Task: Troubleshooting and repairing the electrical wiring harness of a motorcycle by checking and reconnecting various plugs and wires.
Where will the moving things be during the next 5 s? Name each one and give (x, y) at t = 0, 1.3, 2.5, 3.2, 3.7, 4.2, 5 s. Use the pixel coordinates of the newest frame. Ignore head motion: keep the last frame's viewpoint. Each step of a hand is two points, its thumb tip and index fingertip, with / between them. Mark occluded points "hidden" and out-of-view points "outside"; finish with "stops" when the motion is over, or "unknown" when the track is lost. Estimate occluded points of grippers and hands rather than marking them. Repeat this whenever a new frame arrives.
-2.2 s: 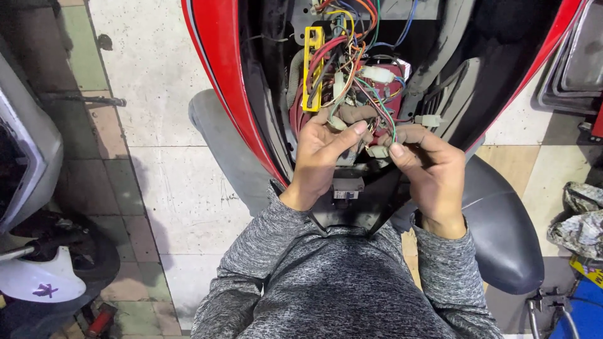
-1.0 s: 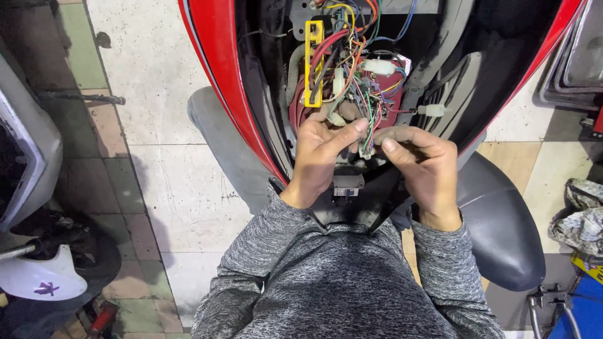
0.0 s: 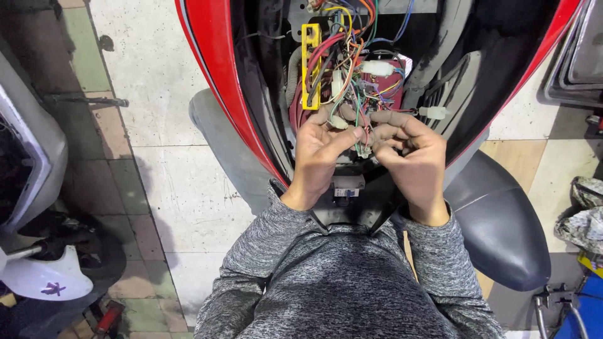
multicoloured wiring harness with plugs: (359, 92) (357, 77) (370, 67) (369, 68) (369, 69) (370, 68) (378, 70)
left hand: (361, 134)/(351, 112) (340, 98)/(336, 96) (392, 100)/(392, 87) (384, 111)/(383, 97) (385, 111)/(390, 101) (380, 115)/(387, 107) (343, 106)/(343, 90)
right hand: (378, 143)/(372, 120) (375, 125)/(379, 109) (405, 83)/(393, 80) (390, 104)/(389, 86) (402, 89)/(386, 87) (410, 82)/(396, 88) (436, 85)/(427, 75)

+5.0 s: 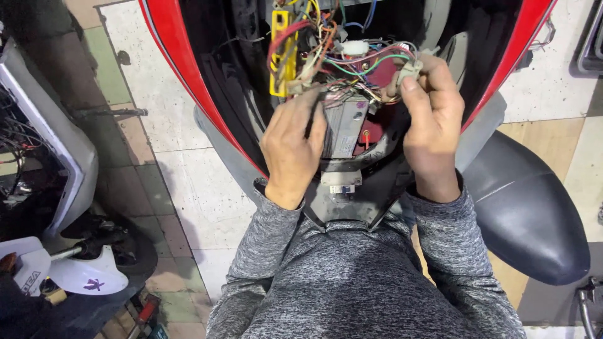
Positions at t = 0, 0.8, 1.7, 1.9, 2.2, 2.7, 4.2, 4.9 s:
multicoloured wiring harness with plugs: (349, 66) (351, 69) (347, 74) (359, 72) (379, 58) (380, 59) (361, 59) (360, 66)
yellow terminal box: (282, 54) (282, 54) (282, 54) (282, 54) (282, 54) (305, 59) (309, 29) (284, 61)
grey finned controller box: (345, 127) (345, 127) (345, 127) (345, 127) (320, 133) (304, 141) hidden hidden
left hand: (319, 105)/(317, 90) (361, 140)/(350, 121) (345, 122)/(343, 97) (373, 137)/(369, 99) (406, 157)/(404, 115) (382, 167)/(381, 135) (338, 76)/(333, 60) (308, 116)/(300, 115)
right hand: (408, 77)/(400, 66) (389, 81)/(386, 67) (352, 112)/(357, 98) (382, 87)/(407, 54) (354, 117)/(334, 99) (309, 84)/(314, 72) (396, 1)/outside (318, 116)/(329, 89)

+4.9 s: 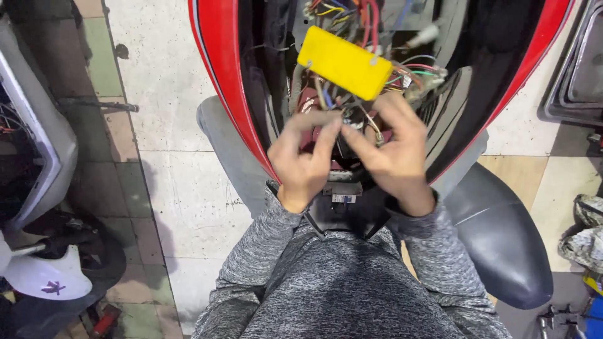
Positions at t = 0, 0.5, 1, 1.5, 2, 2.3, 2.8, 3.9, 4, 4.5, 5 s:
multicoloured wiring harness with plugs: (391, 80) (357, 98) (354, 101) (322, 101) (322, 97) (325, 106) (319, 91) (307, 43) (310, 43) (311, 51) (307, 75)
yellow terminal box: (344, 63) (252, 51) stops
left hand: (338, 120)/(331, 118) (311, 138)/(299, 137) (311, 132)/(291, 140) (249, 116)/(215, 98) (300, 141)/(296, 138) (296, 110)/(289, 101) (312, 42)/(303, 40) (297, 79)/(283, 69) (294, 73)/(285, 74) (296, 69)/(287, 79) (240, 100)/(246, 97)
right hand: (344, 122)/(357, 99) (324, 131)/(328, 139) (320, 135)/(326, 144) (318, 149)/(316, 135) (316, 149)/(316, 148) (309, 155)/(310, 153) (310, 191)/(300, 160) (318, 79)/(311, 59) (319, 71)/(314, 55) (315, 65)/(319, 68) (382, 47)/(378, 60)

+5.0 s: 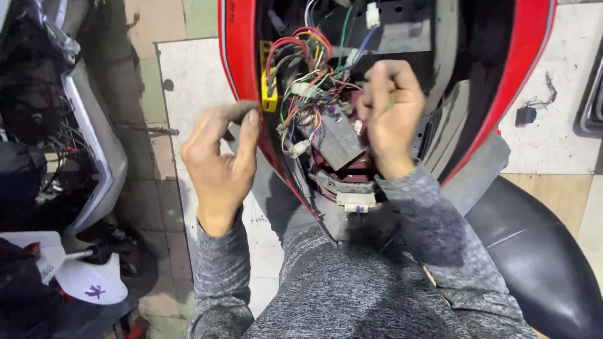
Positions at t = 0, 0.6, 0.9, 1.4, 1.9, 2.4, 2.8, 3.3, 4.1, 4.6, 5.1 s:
left hand: (251, 112)/(256, 111) (351, 181)/(342, 150) (339, 184)/(322, 159) (310, 162)/(303, 144) (310, 148)/(314, 143) (328, 128)/(305, 99) (319, 142)/(319, 140) (278, 107)/(278, 100) (277, 110)/(276, 110) (313, 144)/(317, 129) (322, 122)/(317, 114)
right hand: (374, 68)/(372, 79) (334, 138)/(333, 133) (340, 130)/(350, 132) (361, 108)/(367, 109) (359, 109)/(369, 115) (355, 122)/(363, 124) (382, 124)/(374, 94) (331, 107)/(321, 102) (318, 119)/(320, 112) (333, 125)/(331, 114) (334, 134)/(325, 124)

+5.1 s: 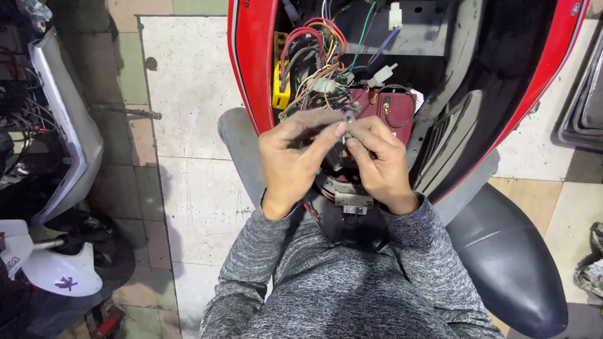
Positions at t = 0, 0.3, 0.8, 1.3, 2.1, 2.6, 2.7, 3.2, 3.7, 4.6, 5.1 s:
multicoloured wiring harness with plugs: (322, 92) (324, 91) (325, 91) (324, 92) (324, 90) (323, 88) (324, 88) (321, 87) (318, 89) (346, 111) (347, 83)
left hand: (345, 125)/(339, 116) (342, 115)/(339, 113) (349, 121)/(346, 119) (347, 128)/(340, 123) (349, 132)/(356, 113) (336, 139)/(339, 129) (335, 140)/(340, 130) (321, 150)/(336, 137) (316, 147)/(332, 135) (330, 34)/(337, 1) outside
right hand: (349, 136)/(339, 125) (352, 133)/(346, 130) (352, 130)/(349, 129) (348, 134)/(342, 137) (353, 135)/(352, 133) (350, 135)/(347, 131) (347, 135)/(342, 132) (342, 139)/(335, 140) (331, 137)/(328, 140) (339, 150)/(340, 143) (374, 66)/(374, 55)

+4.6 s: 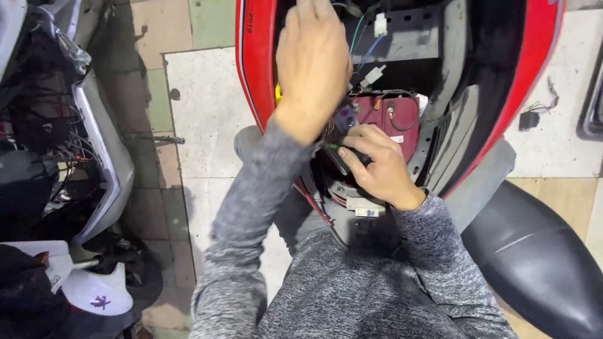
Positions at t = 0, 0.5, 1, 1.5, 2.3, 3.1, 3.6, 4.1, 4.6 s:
multicoloured wiring harness with plugs: (344, 113) (342, 87) (327, 91) (327, 97) (344, 87) stops
left hand: (324, 46)/(325, 17) (348, 8)/(348, 12) (376, 106)/(380, 81) (383, 128)/(378, 88) (339, 27)/(341, 4) (326, 36)/outside (338, 48)/(344, 42) (341, 51)/(351, 44) (342, 54)/(351, 43)
right hand: (341, 150)/(342, 144) (365, 69)/(365, 60) (381, 57)/(369, 71) (372, 72)/(371, 68) (361, 80)/(356, 71) (360, 80)/(360, 56) (361, 79)/(362, 65) stops

